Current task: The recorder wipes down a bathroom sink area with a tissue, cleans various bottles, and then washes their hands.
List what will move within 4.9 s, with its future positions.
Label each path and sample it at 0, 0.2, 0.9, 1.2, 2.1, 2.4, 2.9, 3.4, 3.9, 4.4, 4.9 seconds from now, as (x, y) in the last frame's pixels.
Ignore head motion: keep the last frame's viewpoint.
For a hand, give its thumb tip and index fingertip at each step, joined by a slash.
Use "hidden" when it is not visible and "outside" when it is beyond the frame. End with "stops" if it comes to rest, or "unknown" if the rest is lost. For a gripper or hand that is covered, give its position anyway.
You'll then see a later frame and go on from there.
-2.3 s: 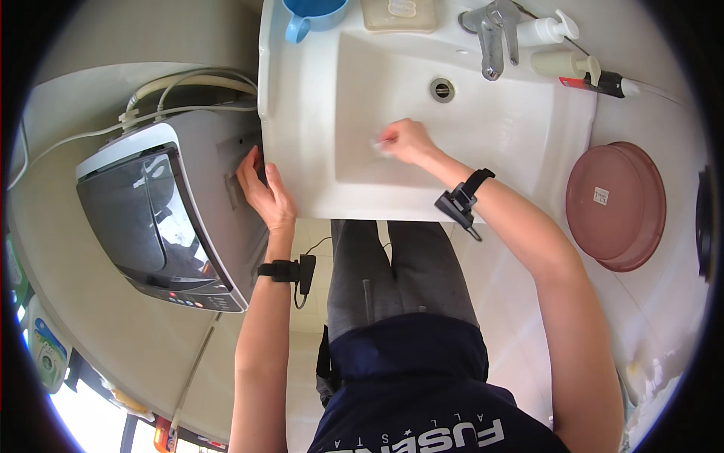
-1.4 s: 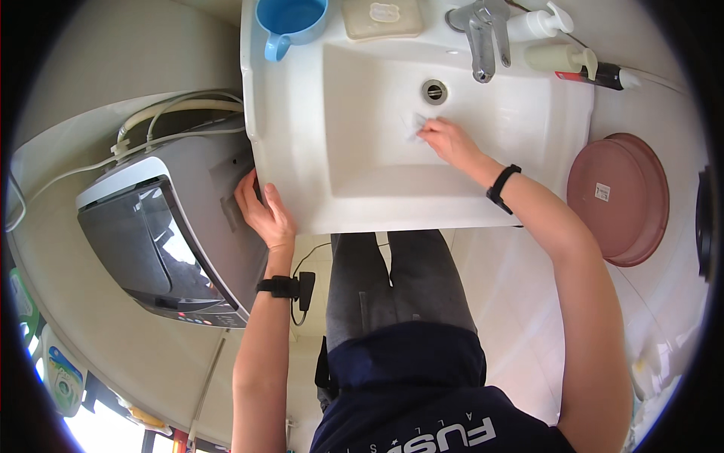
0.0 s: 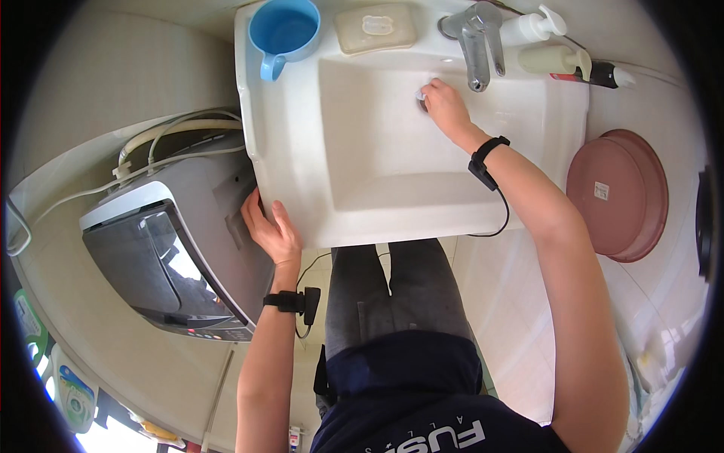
crumpled white tissue: (421, 96) (422, 97) (425, 109) (462, 75) (355, 68) (337, 80) (343, 174) (396, 175) (408, 163) (377, 170) (345, 216)
right hand: (430, 93)/(428, 91) (431, 107)/(430, 108) (428, 106)/(426, 109) (461, 73)/(461, 77) (355, 68)/(359, 67) (337, 82)/(340, 74) (341, 175)/(343, 173) (404, 172)/(403, 167) (414, 159)/(411, 157) (383, 170)/(377, 169) (344, 209)/(340, 205)

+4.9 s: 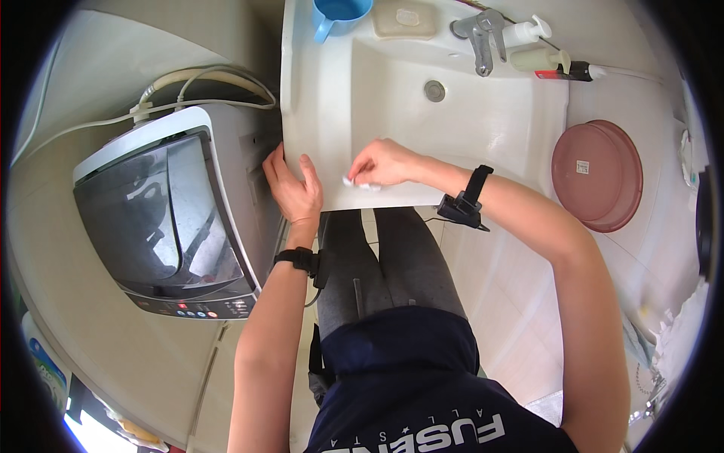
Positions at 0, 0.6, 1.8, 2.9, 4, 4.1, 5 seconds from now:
crumpled white tissue: (358, 183) (410, 156) (463, 195) (521, 208) (534, 174) (533, 173) (511, 190)
pink plastic basin: (596, 176) (596, 176) (596, 176) (599, 169) (544, 179) (536, 179) (341, 43)
left hand: (305, 151)/(284, 139) (303, 155)/(289, 140) (451, 185)/(448, 187) (609, 216)/(631, 202) (614, 274)/(604, 220) (607, 282)/(594, 223) (156, 257)/(164, 131)
right hand: (358, 176)/(353, 174) (429, 153)/(416, 140) (472, 195)/(475, 187) (525, 200)/(530, 195) (533, 185)/(532, 176) (531, 186)/(530, 176) (513, 194)/(514, 184)

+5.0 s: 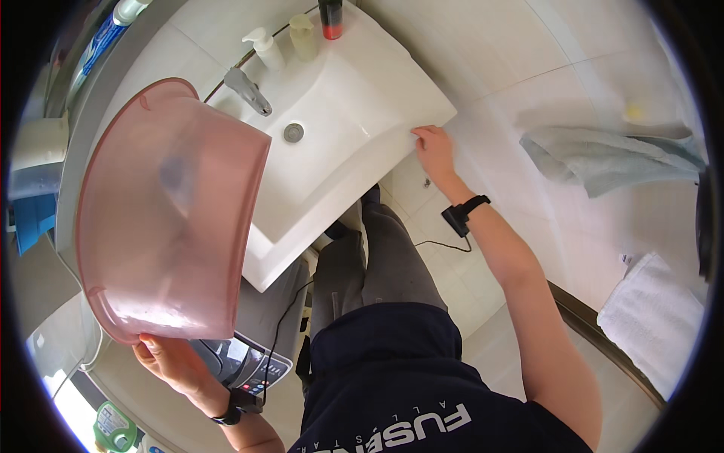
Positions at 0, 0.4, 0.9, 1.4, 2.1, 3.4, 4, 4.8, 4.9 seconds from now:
crumpled white tissue: (416, 136) (361, 154) (383, 136) (444, 126) (361, 183) (266, 284) (297, 257) (386, 149) (367, 163)
pink plastic basin: (172, 215) (161, 231) (160, 236) (163, 232) (149, 248) (142, 329) (144, 325) (143, 277) (143, 275)
left hand: (142, 339)/(136, 307) (140, 355)/(137, 325) (141, 353)/(139, 327) (141, 348)/(138, 317) (143, 350)/(141, 324) (166, 420)/(150, 393) (165, 417)/(154, 390) (153, 385)/(142, 356) (153, 384)/(143, 356)
right hand: (421, 137)/(414, 129) (370, 155)/(360, 149) (392, 135)/(380, 132) (447, 126)/(442, 119) (365, 183)/(360, 177) (272, 277)/(268, 277) (311, 250)/(300, 250) (390, 154)/(382, 146) (373, 165)/(365, 157)

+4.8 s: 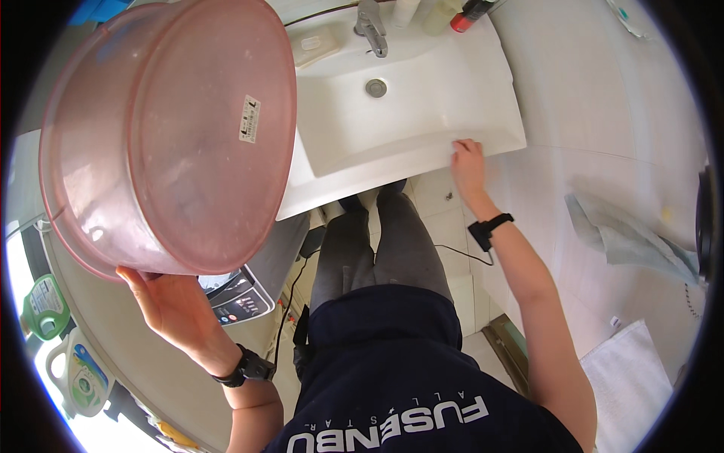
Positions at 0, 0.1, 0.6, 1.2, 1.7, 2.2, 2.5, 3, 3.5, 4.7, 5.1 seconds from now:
crumpled white tissue: (456, 146) (435, 149) (399, 156) (338, 193) (490, 216) (499, 195) (513, 164) (511, 159) (510, 155) (454, 130) (458, 133)
pink plastic basin: (172, 139) (172, 138) (165, 151) (200, 123) (495, 135) (568, 103) (553, 92) (564, 88) stops
left hand: (122, 275)/(123, 232) (121, 273)/(123, 232) (123, 284)/(126, 241) (144, 246)/(162, 209) (462, 140)/(455, 130) (602, 131)/(597, 115) (592, 122)/(593, 108) (585, 137)/(587, 104) (423, 108)/(417, 101) (358, 71)/(367, 72) (353, 49)/(364, 71)
right hand: (458, 152)/(454, 142) (439, 154)/(436, 143) (405, 174)/(401, 159) (343, 205)/(344, 203) (485, 213)/(491, 207) (494, 198)/(497, 189) (507, 162)/(511, 153) (524, 141)/(534, 119) (502, 157)/(505, 148) (449, 132)/(451, 124) (454, 136)/(456, 129)

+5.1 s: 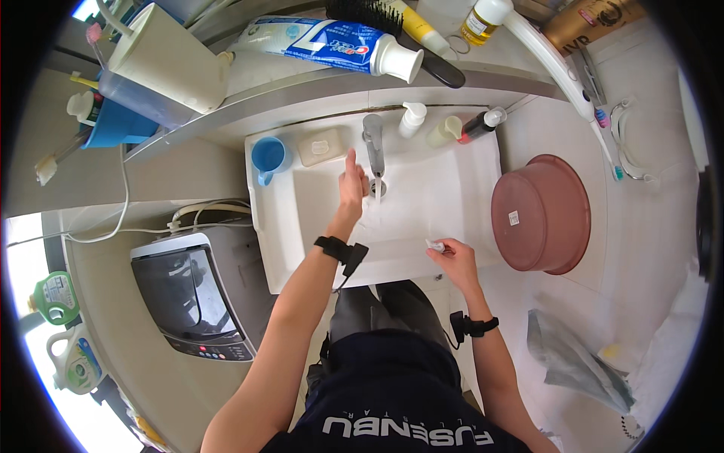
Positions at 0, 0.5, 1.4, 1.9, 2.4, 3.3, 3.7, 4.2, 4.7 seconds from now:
crumpled white tissue: (436, 246) (440, 246) (467, 331) (453, 423) (490, 437) (586, 370) (616, 329) (635, 283) (624, 247)
left hand: (357, 153)/(363, 175) (356, 202)/(347, 202) (344, 198)/(333, 192) (346, 211)/(344, 189) (386, 321)/(381, 324) (437, 415)/(434, 418) (512, 368)/(511, 372) (582, 317)/(581, 321) (603, 314)/(604, 316)
right hand: (431, 249)/(435, 241) (434, 250)/(439, 242) (464, 334)/(464, 328) (460, 423)/(460, 418) (495, 437)/(495, 432) (589, 369)/(586, 365) (617, 328)/(615, 325) (637, 281)/(634, 279) (627, 245)/(623, 246)

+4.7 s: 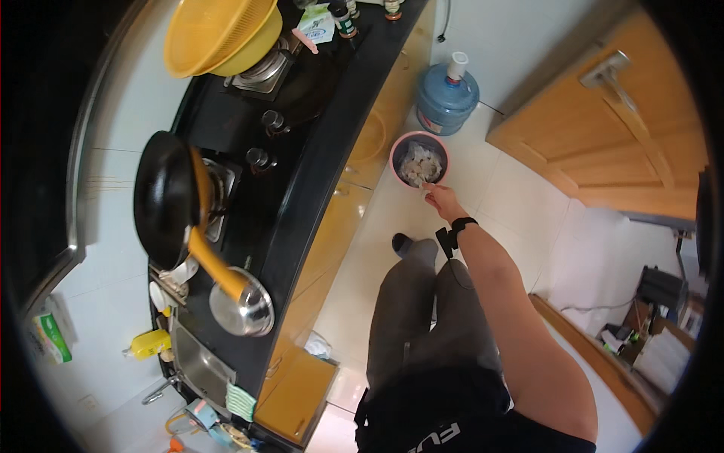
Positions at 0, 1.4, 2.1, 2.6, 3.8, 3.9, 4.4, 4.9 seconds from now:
left hand: (323, 426)/(327, 429) (424, 442)/(425, 437) outside outside outside outside outside (190, 430)/(192, 428)
right hand: (422, 183)/(426, 185) (361, 326)/(363, 325) outside outside outside outside outside (184, 416)/(185, 416)

